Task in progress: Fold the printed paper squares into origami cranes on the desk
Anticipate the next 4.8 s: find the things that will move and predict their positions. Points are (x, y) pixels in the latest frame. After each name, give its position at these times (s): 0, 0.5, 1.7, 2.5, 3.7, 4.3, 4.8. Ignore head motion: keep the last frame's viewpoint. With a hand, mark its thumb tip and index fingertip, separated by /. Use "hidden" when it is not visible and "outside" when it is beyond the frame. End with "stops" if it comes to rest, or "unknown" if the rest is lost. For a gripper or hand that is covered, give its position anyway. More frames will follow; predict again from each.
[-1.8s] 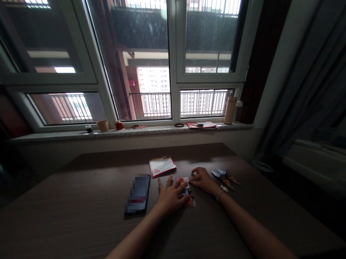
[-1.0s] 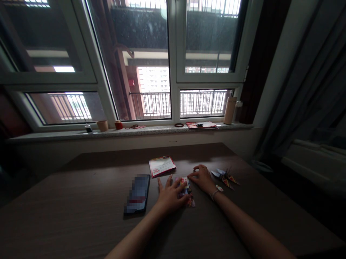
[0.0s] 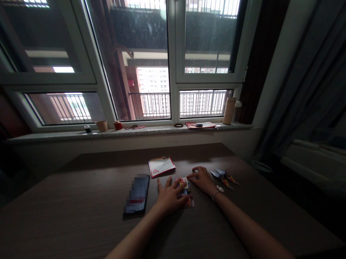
colorful printed paper square: (186, 192) (186, 192) (184, 188) (183, 185) (184, 189) stops
left hand: (189, 196)/(187, 183) (189, 196)/(187, 183) (187, 192)/(185, 180) (185, 187)/(183, 177) (186, 193)/(185, 181) stops
right hand: (189, 178)/(188, 177) (189, 179)/(188, 178) (188, 187)/(186, 182) (187, 191)/(185, 185) (189, 186)/(187, 186) (187, 177)/(185, 175) (189, 180)/(186, 173)

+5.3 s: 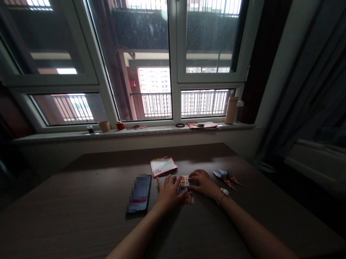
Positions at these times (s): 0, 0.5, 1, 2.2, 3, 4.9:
colorful printed paper square: (185, 189) (188, 189) (188, 188) (189, 188) (190, 184) (186, 179)
left hand: (186, 191)/(182, 177) (182, 187)/(181, 179) (177, 187)/(184, 177) (182, 186)/(182, 180) (178, 186)/(179, 182) (184, 188)/(184, 188)
right hand: (189, 187)/(187, 181) (192, 186)/(188, 181) (189, 190)/(188, 182) (190, 183)/(190, 184) (202, 179)/(195, 178) unknown

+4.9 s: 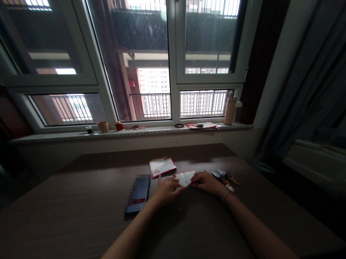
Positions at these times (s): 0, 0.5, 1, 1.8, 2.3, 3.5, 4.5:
left hand: (183, 189)/(183, 188) (177, 183)/(178, 169) (178, 185)/(179, 184) stops

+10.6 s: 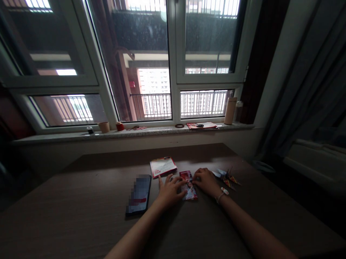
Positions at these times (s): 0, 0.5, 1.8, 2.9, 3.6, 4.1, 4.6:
right hand: (193, 182)/(193, 181) (195, 182)/(194, 182) (194, 180)/(193, 180) (193, 178)/(192, 177) (193, 177)/(191, 176) (193, 175)/(192, 174) (193, 175)/(192, 172)

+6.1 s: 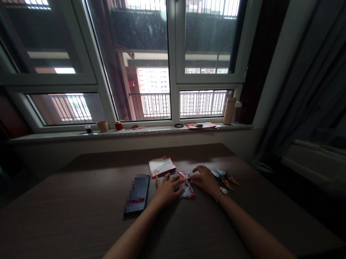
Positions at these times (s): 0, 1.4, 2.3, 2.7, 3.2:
right hand: (190, 182)/(189, 178) (189, 188)/(189, 180) (192, 195)/(188, 178) (193, 196)/(188, 178) (194, 193)/(190, 180)

